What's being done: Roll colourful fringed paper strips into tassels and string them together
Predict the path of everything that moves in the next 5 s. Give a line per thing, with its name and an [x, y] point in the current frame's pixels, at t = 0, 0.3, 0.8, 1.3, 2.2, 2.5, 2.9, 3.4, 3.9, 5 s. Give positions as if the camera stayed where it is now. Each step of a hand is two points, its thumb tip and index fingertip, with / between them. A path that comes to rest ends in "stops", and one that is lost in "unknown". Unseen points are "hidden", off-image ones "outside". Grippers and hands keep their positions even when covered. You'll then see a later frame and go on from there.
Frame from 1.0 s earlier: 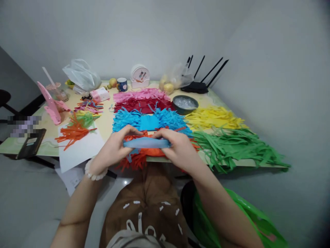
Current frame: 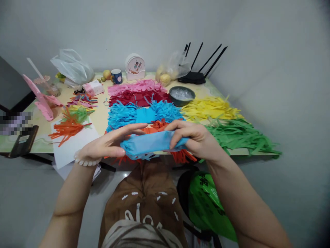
left hand: [134, 151]/[147, 132] [147, 144]/[139, 150] [141, 136]/[143, 137] [132, 140]/[138, 150] [140, 140]/[140, 140] [138, 139]/[142, 143] [142, 141]/[142, 139] [142, 139]/[144, 139] [141, 141]/[145, 143] [144, 139]/[150, 137]
right hand: [179, 141]/[171, 151] [178, 146]/[163, 148] [165, 138]/[165, 138] [175, 143]/[169, 148] [164, 140]/[163, 140] [166, 140]/[162, 143] [167, 142]/[162, 144] [163, 140]/[158, 138] [165, 142]/[160, 143] [149, 142]/[146, 143]

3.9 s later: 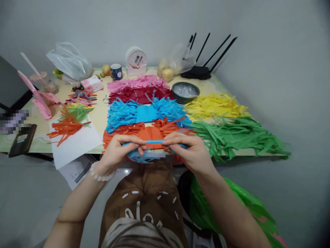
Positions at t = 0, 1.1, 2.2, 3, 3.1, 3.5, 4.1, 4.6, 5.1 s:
blue fringed paper sheet: [154, 142] [150, 140] hidden [130, 148] [129, 152] [131, 160] [129, 162] [121, 161] [25, 150]
left hand: [141, 144]/[146, 145] [145, 141]/[151, 139] unknown
right hand: [167, 144]/[162, 146] [149, 145]/[146, 146] [174, 84]/[174, 85] [143, 145]/[143, 143] [142, 147]/[143, 145] [142, 150]/[143, 149] [139, 150]/[140, 150] [137, 148]/[139, 150] [132, 162]/[131, 162]

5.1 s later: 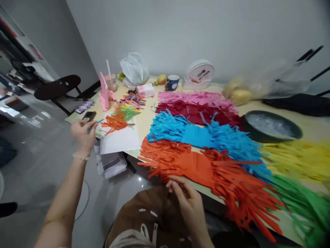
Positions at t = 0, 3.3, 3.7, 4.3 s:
blue fringed paper sheet: [90, 129] [113, 123] stops
right hand: [172, 183]/[169, 181] [198, 169]/[199, 176] [196, 119]/[195, 118] [207, 120]/[205, 122]

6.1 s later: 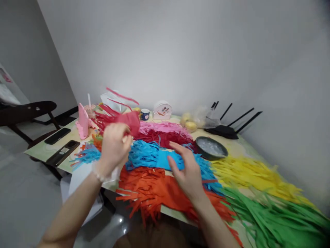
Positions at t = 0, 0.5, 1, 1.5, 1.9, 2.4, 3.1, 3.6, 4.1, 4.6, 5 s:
dark red fringed paper sheet: [124, 123] [164, 189] [190, 207] [190, 215] [194, 222] [186, 212] [188, 215] [187, 212] [181, 208] [187, 216] [186, 219]
left hand: [128, 134]/[130, 134] [156, 192]/[159, 196] [170, 200]/[167, 202] [173, 200]/[164, 190] [176, 215]/[177, 197] [170, 199]/[160, 194] [152, 200]/[166, 207] [168, 202]/[169, 196] [169, 198]/[163, 200] [177, 208]/[161, 206] [173, 207]/[164, 209]
right hand: [167, 157]/[167, 147] [164, 195]/[161, 179] [202, 214]/[187, 206] [202, 210]/[192, 205] [204, 217]/[191, 210] [195, 208]/[195, 213] [216, 226]/[202, 218] [226, 229]/[202, 229] [188, 207]/[191, 211] [191, 212]/[207, 225] [193, 218]/[204, 226]

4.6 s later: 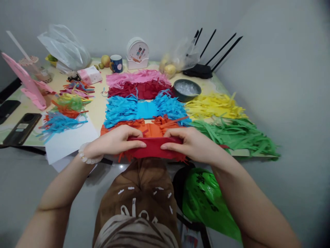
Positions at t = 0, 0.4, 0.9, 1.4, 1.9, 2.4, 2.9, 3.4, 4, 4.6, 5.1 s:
dark red fringed paper sheet: [154, 147] [153, 150] [150, 144] [153, 144] [152, 144] [150, 144] [151, 142] [150, 143] [152, 140] [152, 145] [155, 152]
left hand: [147, 145]/[133, 149] [144, 145]/[137, 150] [138, 141]/[138, 142] [131, 146]/[140, 150] [139, 143]/[139, 137] [139, 142]/[137, 142] [137, 143]/[138, 145] [139, 143]/[139, 143] [143, 141]/[143, 140] [139, 147]/[142, 153] [150, 151]/[151, 155]
right hand: [160, 144]/[172, 149] [161, 148]/[170, 150] [164, 144]/[164, 144] [173, 145]/[171, 151] [171, 149]/[168, 154] [163, 144]/[165, 145] [166, 144]/[162, 145] [162, 149]/[161, 152] [164, 141]/[165, 142] [168, 146]/[162, 148] [173, 158]/[159, 156]

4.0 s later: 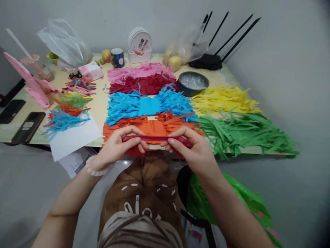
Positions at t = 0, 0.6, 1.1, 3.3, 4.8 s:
dark red fringed paper sheet: [155, 138] [155, 143] [158, 150] [148, 144] [137, 153]
left hand: [144, 139]/[145, 138] [141, 145]/[144, 152] [153, 150]/[154, 153] [150, 134]/[148, 138] [141, 142]/[143, 146]
right hand: [167, 139]/[168, 140] [171, 145]/[165, 147] [177, 158]/[162, 156] [181, 74]/[179, 75] [143, 142]/[144, 141]

